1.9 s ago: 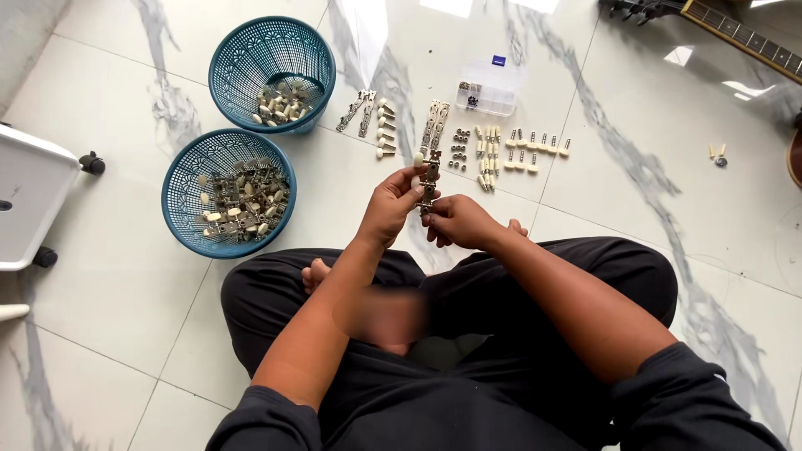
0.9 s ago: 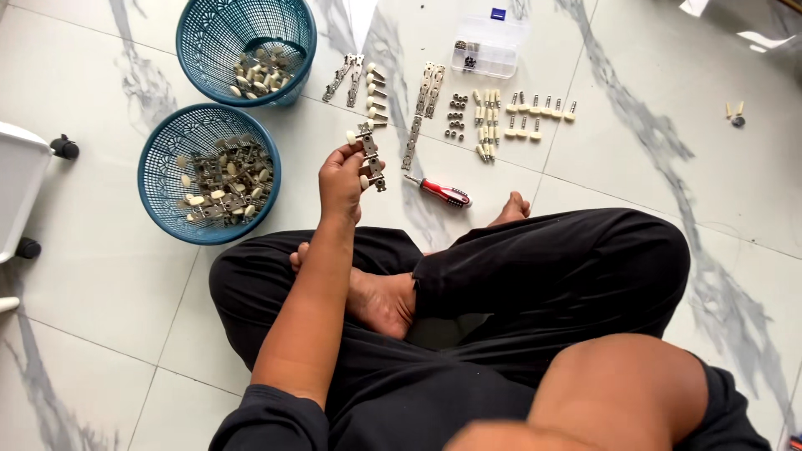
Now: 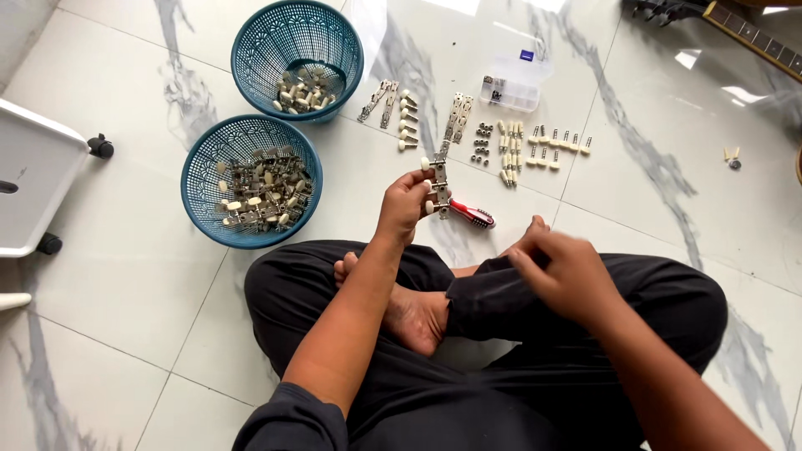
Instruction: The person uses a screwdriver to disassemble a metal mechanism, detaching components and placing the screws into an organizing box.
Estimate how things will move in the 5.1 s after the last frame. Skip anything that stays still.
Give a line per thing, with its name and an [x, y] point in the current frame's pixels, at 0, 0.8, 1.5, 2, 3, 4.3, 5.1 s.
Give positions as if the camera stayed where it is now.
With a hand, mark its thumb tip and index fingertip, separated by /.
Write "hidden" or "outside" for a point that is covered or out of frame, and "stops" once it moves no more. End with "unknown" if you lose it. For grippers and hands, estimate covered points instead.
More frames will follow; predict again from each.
metal guitar tuner assembly: [439, 187] [446, 180] [416, 183] [428, 181] [473, 191] [479, 199] [478, 195]
red flag-patterned screwdriver: [469, 213] [469, 213] [469, 213] [469, 211] [530, 202] [518, 203] [513, 203]
left hand: [430, 185]/[435, 170] [435, 179]/[439, 155] [411, 181]/[411, 172] [427, 176]/[423, 167] [470, 184]/[462, 166] [482, 193]/[488, 178] [478, 187]/[483, 173]
right hand: [506, 249]/[511, 257] [474, 209]/[470, 208] [460, 226]/[463, 223] [473, 230]/[484, 219] [517, 227]/[515, 227] [507, 212]/[506, 224] [509, 213]/[508, 218]

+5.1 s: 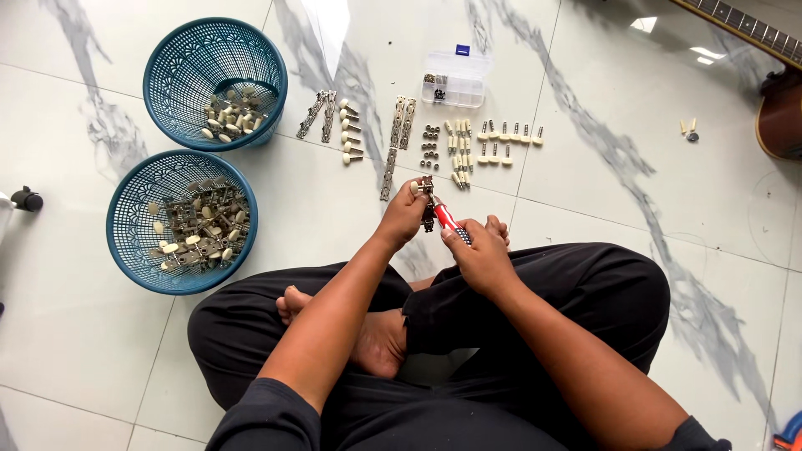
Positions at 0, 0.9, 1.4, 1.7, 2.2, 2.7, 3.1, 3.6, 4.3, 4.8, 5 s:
right hand: [447, 228]/[451, 230] [452, 221]/[448, 236] [440, 231]/[453, 220] [476, 198]/[466, 225] [455, 208]/[469, 207] [458, 212]/[483, 195] [455, 214]/[480, 196] [455, 223]/[477, 194] [460, 203]/[473, 206] [465, 203]/[475, 206] [453, 218]/[476, 199]

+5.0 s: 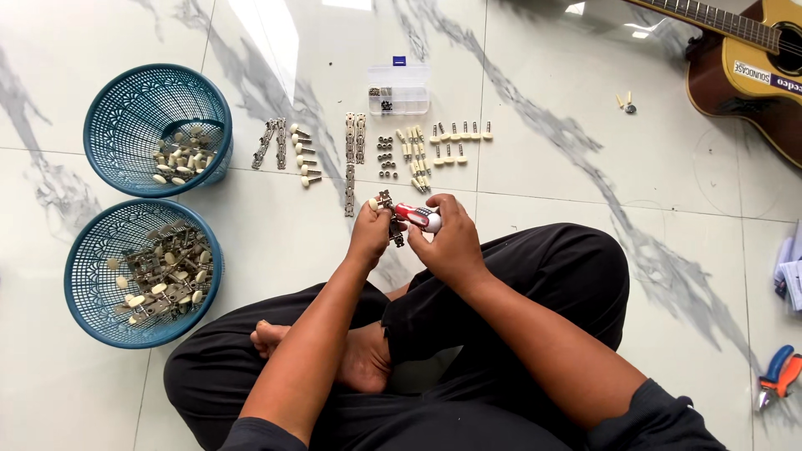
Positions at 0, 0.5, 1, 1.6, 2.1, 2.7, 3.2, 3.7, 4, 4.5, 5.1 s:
metal guitar tuner assembly: [391, 219] [394, 218] [395, 220] [396, 201] [392, 198] [391, 205] stops
red flag-patterned screwdriver: [414, 215] [414, 215] [413, 218] [407, 172] [406, 179] [407, 188] [404, 192] [403, 194] [401, 197] stops
left hand: [389, 210]/[387, 197] [393, 212]/[391, 197] [391, 212]/[390, 200] [391, 190]/[392, 180] [387, 190]/[385, 179] [383, 196]/[382, 186] stops
right hand: [412, 225]/[431, 203] [418, 228]/[430, 205] [413, 230]/[431, 208] [413, 169]/[435, 154] [415, 176]/[430, 167] [414, 197]/[425, 160] [399, 193]/[424, 156] [415, 204]/[420, 160] [420, 190]/[434, 158] [417, 194]/[427, 178] [409, 208]/[421, 185]

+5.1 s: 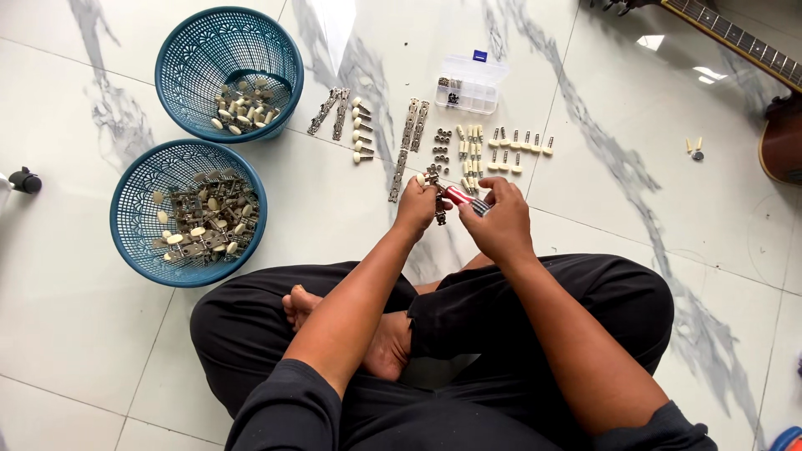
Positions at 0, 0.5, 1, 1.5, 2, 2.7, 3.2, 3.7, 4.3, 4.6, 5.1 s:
metal guitar tuner assembly: [437, 198] [437, 197] [437, 197] [435, 195] [432, 188] [429, 186] [418, 178] [427, 183] [430, 193] stops
red flag-patterned screwdriver: [461, 198] [462, 196] [464, 197] [465, 197] [464, 196] [468, 196] [453, 223] [443, 235] stops
left hand: [433, 188]/[432, 176] [430, 188]/[430, 175] [430, 187]/[429, 175] [429, 185]/[427, 173] [432, 181]/[431, 173] [434, 178]/[430, 170] [425, 167]/[420, 161] [436, 174]/[430, 167] [441, 184]/[438, 174] stops
right hand: [466, 207]/[482, 186] [468, 207]/[484, 186] [475, 207]/[488, 191] [475, 209]/[484, 189] [475, 209]/[484, 189] [479, 208]/[487, 191] [466, 230]/[468, 206] [446, 234]/[452, 216] [442, 186]/[438, 180] [438, 184]/[435, 180] [456, 123]/[457, 122]

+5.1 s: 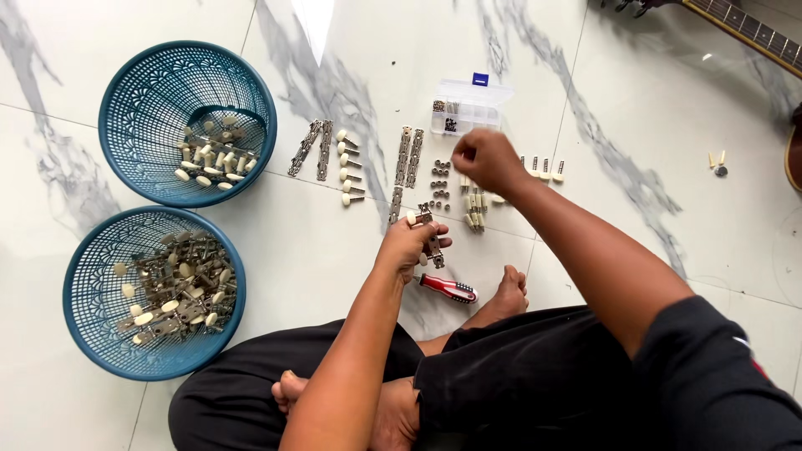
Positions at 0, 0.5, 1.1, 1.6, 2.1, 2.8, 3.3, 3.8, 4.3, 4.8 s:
metal guitar tuner assembly: [430, 237] [433, 237] [433, 240] [442, 255] [444, 261] [426, 246] [427, 244] [449, 259] [454, 249] [453, 251]
small metal gear: hidden hidden hidden hidden [453, 262] [442, 217] [448, 218] stops
left hand: [438, 225]/[435, 219] [441, 226]/[436, 218] [424, 208]/[432, 217] [428, 221]/[440, 237] [429, 233]/[447, 244] [401, 221]/[424, 228] [402, 219]/[426, 225] [437, 233]/[445, 242] [458, 243]/[463, 228] [457, 240]/[461, 231]
right hand: [454, 160]/[455, 158] [456, 119]/[455, 115] [456, 222]/[452, 221] [444, 255]/[445, 252] [456, 254]/[457, 252] [447, 222]/[448, 221] [464, 186]/[461, 183] [444, 250]/[438, 228] [474, 217]/[461, 212] [456, 230]/[451, 225]

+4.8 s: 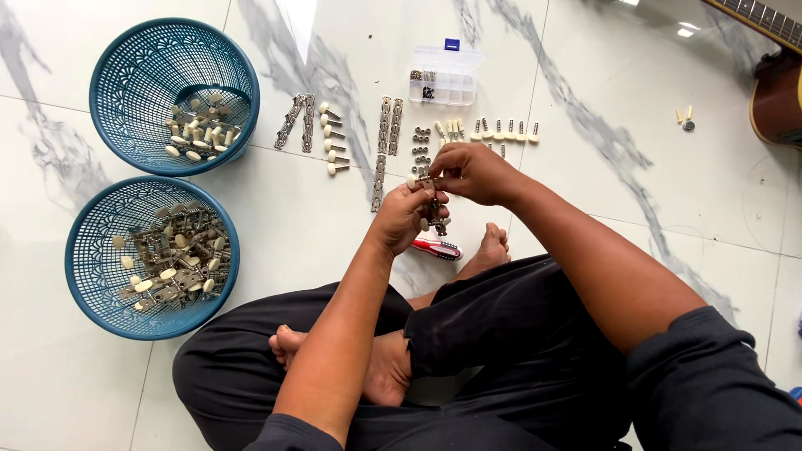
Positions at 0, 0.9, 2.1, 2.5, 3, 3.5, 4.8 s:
metal guitar tuner assembly: [432, 204] [412, 190] stops
left hand: [435, 193]/[439, 185] [412, 183]/[410, 168] [411, 180]/[411, 171] [410, 180]/[410, 169] stops
right hand: [434, 183]/[429, 179] [478, 185]/[482, 175] [488, 141]/[489, 121] [473, 149]/[476, 122] [476, 127]/[496, 103] [476, 122]/[500, 101] [522, 106]/[544, 95]

